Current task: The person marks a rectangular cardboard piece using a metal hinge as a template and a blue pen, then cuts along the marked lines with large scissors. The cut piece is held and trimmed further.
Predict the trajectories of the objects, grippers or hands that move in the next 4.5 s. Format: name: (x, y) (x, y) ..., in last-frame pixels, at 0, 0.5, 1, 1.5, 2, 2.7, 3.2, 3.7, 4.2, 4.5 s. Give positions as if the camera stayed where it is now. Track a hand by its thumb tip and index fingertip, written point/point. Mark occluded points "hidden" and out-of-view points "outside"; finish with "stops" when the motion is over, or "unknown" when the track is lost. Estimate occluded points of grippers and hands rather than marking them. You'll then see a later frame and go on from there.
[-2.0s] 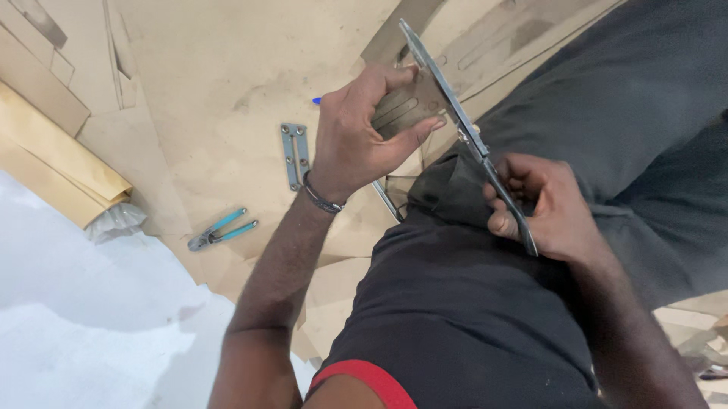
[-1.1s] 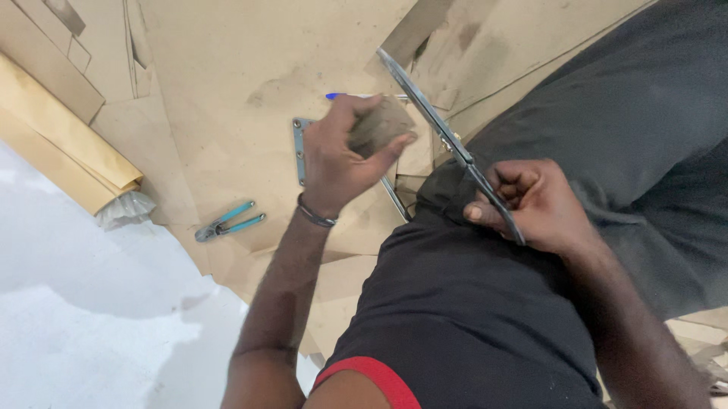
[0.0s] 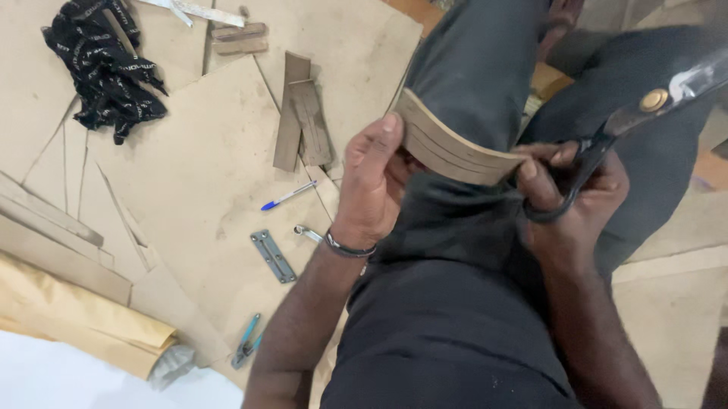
large black-handled scissors: (646, 108) (605, 108) (593, 114) (602, 100) (588, 102) (556, 178) (515, 187) stops
marked rectangular cardboard piece: (455, 151) (482, 186) (488, 160) (510, 151) (502, 156) (465, 72) (481, 83) (484, 95) (487, 98) (488, 111)
left hand: (392, 124)/(416, 145) (443, 155)/(479, 159) (477, 153)/(463, 134) (505, 162)/(495, 120) (504, 169)/(498, 150) (451, 64)/(449, 62) (469, 73)/(466, 73) (474, 88)/(470, 87) (486, 114)/(484, 111) (490, 123)/(489, 118)
right hand: (533, 162)/(557, 160) (523, 169)/(538, 164) (523, 189)/(533, 174) (522, 173)/(542, 167) (515, 166)/(535, 168) (525, 266)/(533, 237) (523, 278)/(517, 235) (511, 279)/(510, 236) (518, 282)/(508, 234) (532, 289)/(504, 232)

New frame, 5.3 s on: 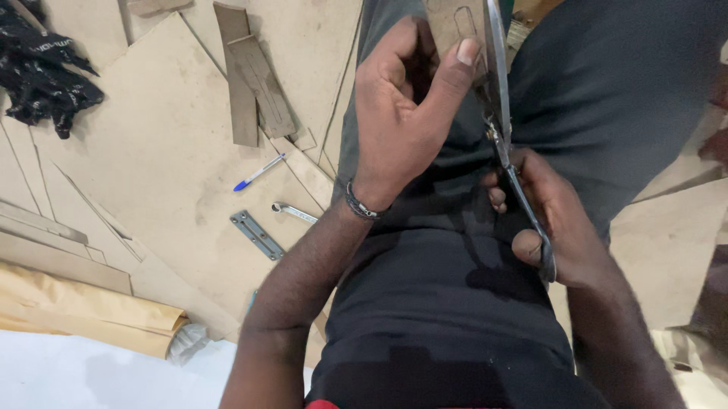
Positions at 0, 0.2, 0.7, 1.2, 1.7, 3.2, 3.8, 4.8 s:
large black-handled scissors: (498, 136) (497, 137) (497, 140) (493, 138) (491, 143) (482, 135) (495, 137) (605, 34)
marked rectangular cardboard piece: (462, 41) (460, 42) (461, 44) (452, 42) (454, 52) (440, 46) outside (510, 91)
left hand: (467, 52)/(456, 70) (466, 51)/(453, 74) (462, 55)/(453, 70) (450, 58)/(454, 61) (461, 78)/(458, 59) (443, 102)/(401, 53) outside (474, 132)/(477, 128)
right hand: (525, 244)/(491, 182) (527, 243)/(487, 182) (526, 244)/(488, 184) (497, 234)/(492, 192) (508, 239)/(488, 188) (505, 236)/(478, 188) (530, 225)/(484, 185) (534, 126)/(546, 92)

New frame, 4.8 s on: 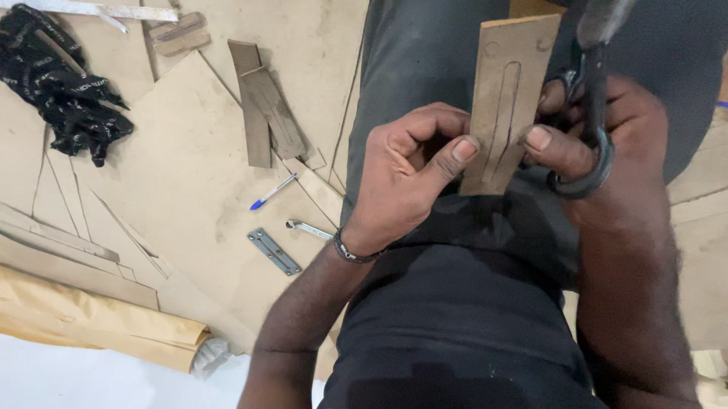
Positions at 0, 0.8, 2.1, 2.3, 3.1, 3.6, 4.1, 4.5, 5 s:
large black-handled scissors: (596, 45) (608, 44) (511, 187) (506, 182) (491, 178) (487, 172) (514, 146) (514, 151) (515, 159)
marked rectangular cardboard piece: (506, 105) (500, 93) (444, 38) (455, 46) (450, 28) (459, 48) (502, 37) (507, 51) (505, 72)
left hand: (472, 146)/(477, 142) (466, 131)/(473, 122) (408, 85)/(416, 47) (412, 96)/(426, 52) (406, 70)/(427, 53) (407, 87)/(482, 110) (457, 88)/(471, 87) (483, 72)/(470, 73) (488, 92)/(473, 96)
right hand: (532, 137)/(543, 104) (535, 131)/(559, 117) (572, 281)/(517, 237) (564, 277)/(504, 234) (525, 279)/(484, 217) (520, 278)/(483, 215) (525, 264)/(500, 212) (507, 265)/(505, 214) (518, 267)/(505, 208)

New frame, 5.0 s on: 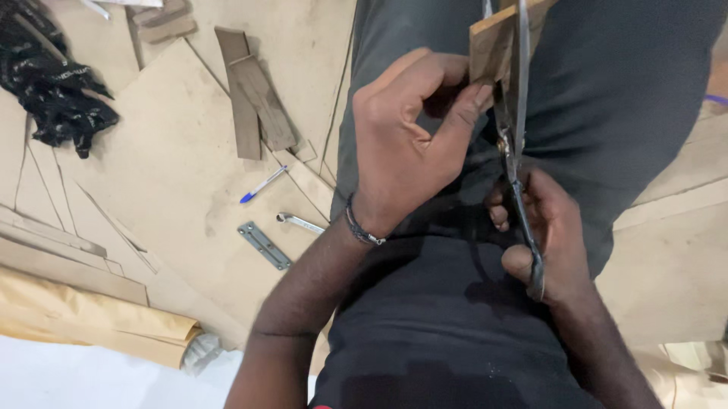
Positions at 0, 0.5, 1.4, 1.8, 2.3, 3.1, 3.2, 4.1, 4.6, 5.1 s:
large black-handled scissors: (510, 150) (515, 151) (514, 161) (509, 160) (515, 157) (516, 159) (517, 159) (522, 161) (527, 160) (534, 161)
marked rectangular cardboard piece: (500, 57) (501, 57) (499, 78) (492, 77) (503, 79) (504, 87) (506, 86) (511, 95) (517, 107) (526, 104)
left hand: (482, 78)/(467, 83) (491, 64)/(467, 86) (485, 76)/(469, 90) (489, 79)/(453, 106) (499, 74)/(461, 99) (499, 74)/(470, 106) (499, 76)/(470, 106) (504, 88)/(479, 114) (512, 91)/(491, 103) (521, 97)/(501, 110)
right hand: (511, 260)/(498, 201) (491, 245)/(507, 215) (486, 232)/(508, 225) (498, 250)/(505, 219) (508, 262)/(509, 216) (491, 241)/(511, 223) (493, 239)/(510, 221) (494, 240)/(514, 223) (514, 256)/(510, 209) (513, 256)/(513, 210)

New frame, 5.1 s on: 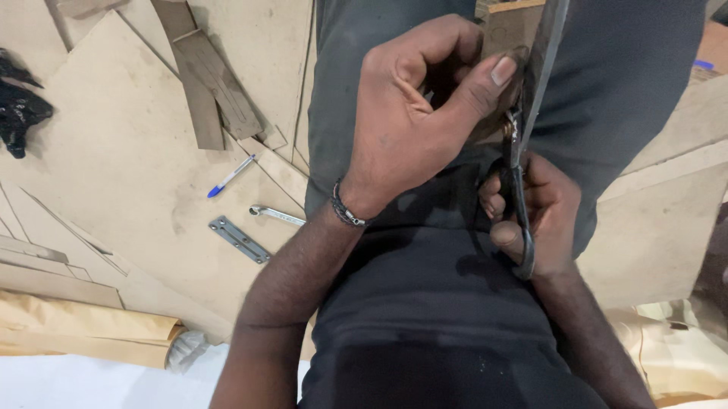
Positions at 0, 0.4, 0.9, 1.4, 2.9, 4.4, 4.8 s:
large black-handled scissors: (516, 134) (514, 132) (516, 136) (518, 145) (506, 171) (543, 179) (534, 190)
marked rectangular cardboard piece: (508, 70) (505, 75) (504, 86) (501, 101) (468, 128) (505, 121) (494, 139)
left hand: (503, 63)/(482, 79) (500, 65)/(486, 76) (500, 67)/(480, 77) (499, 78)/(452, 107) (458, 73)/(494, 136) (492, 138)/(478, 150) (483, 153)/(476, 153)
right hand: (498, 238)/(495, 186) (489, 227)/(501, 196) (518, 242)/(496, 194) (528, 253)/(503, 209) (574, 269)/(509, 238) (601, 280)/(568, 244) (614, 271)/(553, 243)

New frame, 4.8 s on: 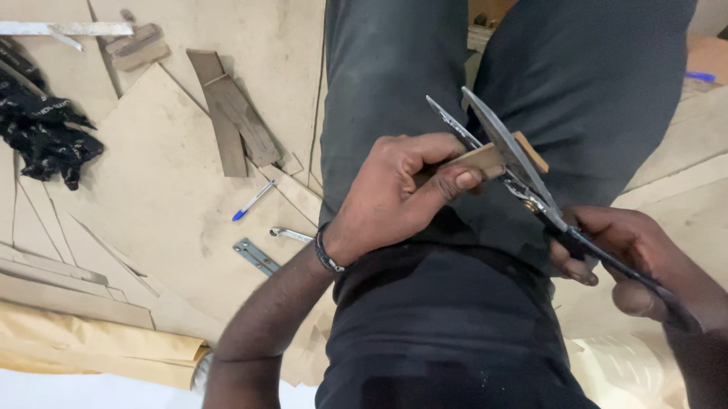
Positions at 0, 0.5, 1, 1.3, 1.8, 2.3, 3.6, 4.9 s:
large black-handled scissors: (539, 207) (556, 212) (550, 199) (554, 207) (530, 216) (512, 188) (549, 187) (500, 220)
marked rectangular cardboard piece: (489, 160) (485, 174) (482, 150) (492, 155) (478, 168) (454, 68) (488, 95) (388, 109)
left hand: (479, 174)/(474, 174) (476, 190)/(452, 190) (485, 190)/(460, 135) (474, 189)/(486, 138) (456, 189)/(471, 141) (467, 110)/(458, 138) (471, 116)/(454, 123) (426, 171)/(438, 119)
right hand: (621, 285)/(565, 259) (608, 310)/(615, 266) (632, 282)/(580, 259) (644, 285)/(579, 258) (635, 291)/(571, 267) (554, 295)/(505, 245) (573, 310)/(558, 246) (620, 302)/(522, 276)

